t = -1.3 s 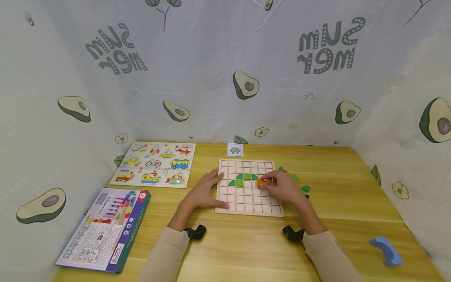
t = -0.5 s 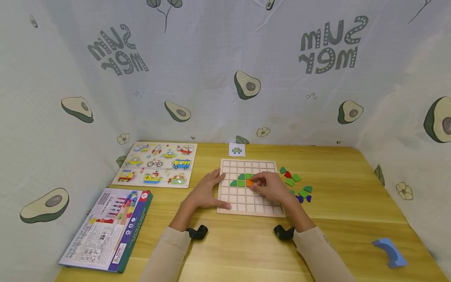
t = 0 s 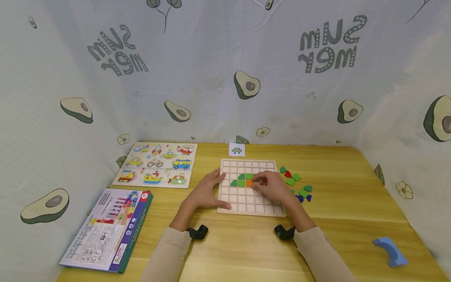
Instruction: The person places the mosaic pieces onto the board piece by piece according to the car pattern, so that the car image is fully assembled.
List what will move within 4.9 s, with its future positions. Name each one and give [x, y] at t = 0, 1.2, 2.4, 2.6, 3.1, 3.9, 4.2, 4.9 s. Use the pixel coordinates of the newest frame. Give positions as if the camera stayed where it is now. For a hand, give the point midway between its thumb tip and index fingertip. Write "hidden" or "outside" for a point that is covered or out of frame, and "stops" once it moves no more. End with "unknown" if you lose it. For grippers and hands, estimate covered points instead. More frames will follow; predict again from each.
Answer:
red quarter-circle tile: [288, 175] [288, 173] [288, 172] [284, 173] [270, 178] [257, 183] stops
right hand: [261, 185] [290, 175] [296, 175] [293, 175] [278, 180] [265, 185] stops

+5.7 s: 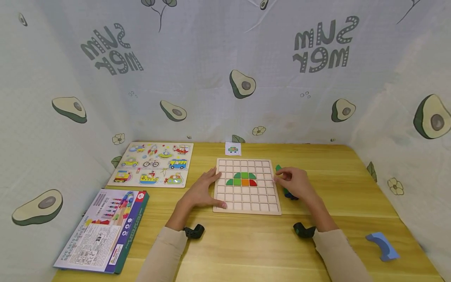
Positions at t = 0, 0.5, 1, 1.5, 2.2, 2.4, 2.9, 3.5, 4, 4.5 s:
dark green quarter-circle tile: [303, 186] [303, 186] [303, 186] [303, 185] [303, 183] [300, 180] [287, 177] [271, 179] [263, 181] [260, 182]
right hand: [284, 178] [299, 180] [312, 184] [313, 185] [311, 185] [309, 182] [296, 179] [280, 181] [272, 183] [270, 185]

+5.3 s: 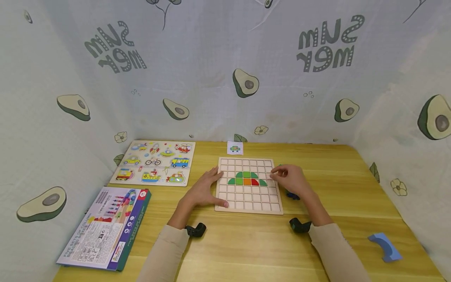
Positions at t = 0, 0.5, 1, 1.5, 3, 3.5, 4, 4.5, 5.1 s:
dark green quarter-circle tile: [281, 168] [281, 167] [281, 167] [280, 168] [241, 184] [233, 188] stops
right hand: [280, 176] [291, 171] [290, 170] [290, 171] [250, 188] [242, 191] [241, 190] [242, 189] [266, 183]

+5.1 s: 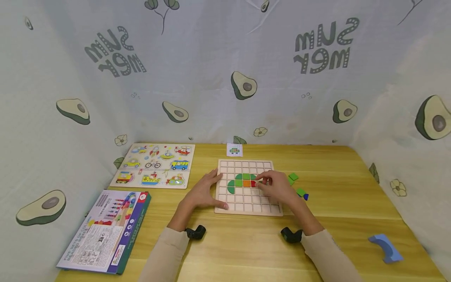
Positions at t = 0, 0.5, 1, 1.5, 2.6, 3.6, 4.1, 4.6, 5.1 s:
light green square tile: [293, 176] [293, 176] [293, 176] [293, 176] [276, 178] [248, 186] [241, 189] stops
right hand: [265, 184] [287, 180] [302, 177] [304, 178] [286, 180] [257, 188] [249, 191] stops

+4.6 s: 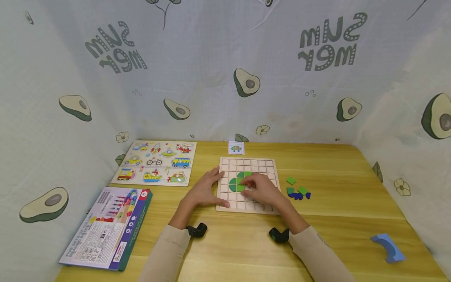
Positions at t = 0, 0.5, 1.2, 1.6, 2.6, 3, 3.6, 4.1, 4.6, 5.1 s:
light green square tile: [291, 181] [291, 181] [291, 181] [292, 181] [294, 180] [294, 180] [290, 177] [276, 177] [261, 183] [252, 188]
right hand: [249, 190] [250, 190] [266, 187] [279, 186] [304, 183] [307, 183] [301, 180] [288, 180] [274, 186] [263, 190]

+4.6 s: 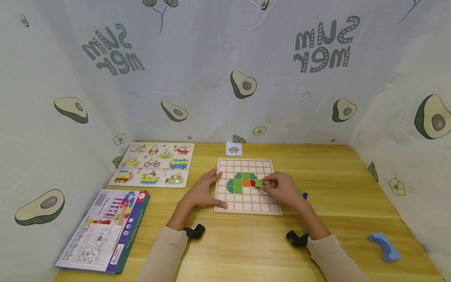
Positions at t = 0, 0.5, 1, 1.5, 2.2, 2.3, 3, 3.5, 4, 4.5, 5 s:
light green square tile: [259, 183] [250, 188] [247, 188] stops
right hand: [271, 186] [261, 190] [258, 190] [257, 191] [268, 187] [272, 187] [300, 188] [310, 191] [313, 188] [313, 189] [310, 185]

